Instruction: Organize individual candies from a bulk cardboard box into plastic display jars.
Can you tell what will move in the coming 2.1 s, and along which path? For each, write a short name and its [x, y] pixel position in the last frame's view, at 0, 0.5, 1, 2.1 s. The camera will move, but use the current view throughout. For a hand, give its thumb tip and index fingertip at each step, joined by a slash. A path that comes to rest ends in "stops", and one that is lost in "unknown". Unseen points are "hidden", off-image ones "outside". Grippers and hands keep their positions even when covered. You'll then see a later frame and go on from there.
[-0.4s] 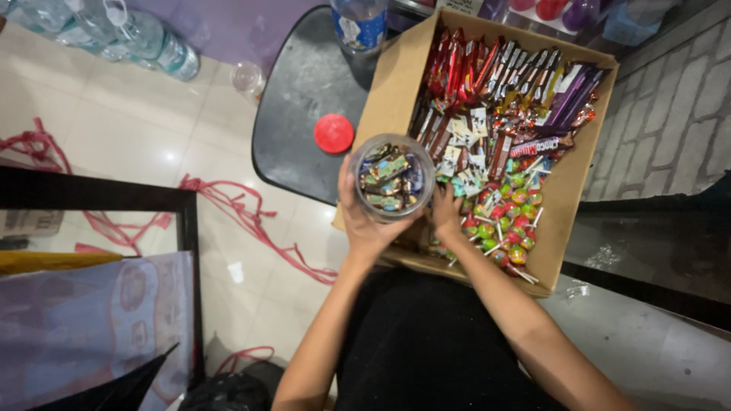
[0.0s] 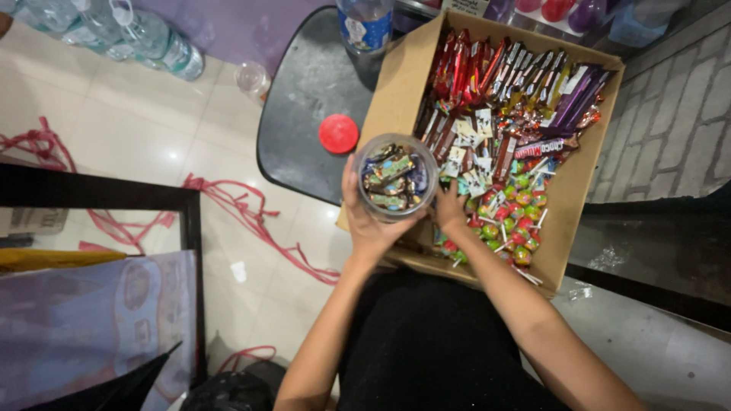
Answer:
handful of dark wrapped candies: hidden hidden [438, 205] [432, 156]
right hand: [427, 210]/[431, 182] [434, 211]/[432, 180] [439, 215]/[441, 192] [420, 172]/[424, 126]

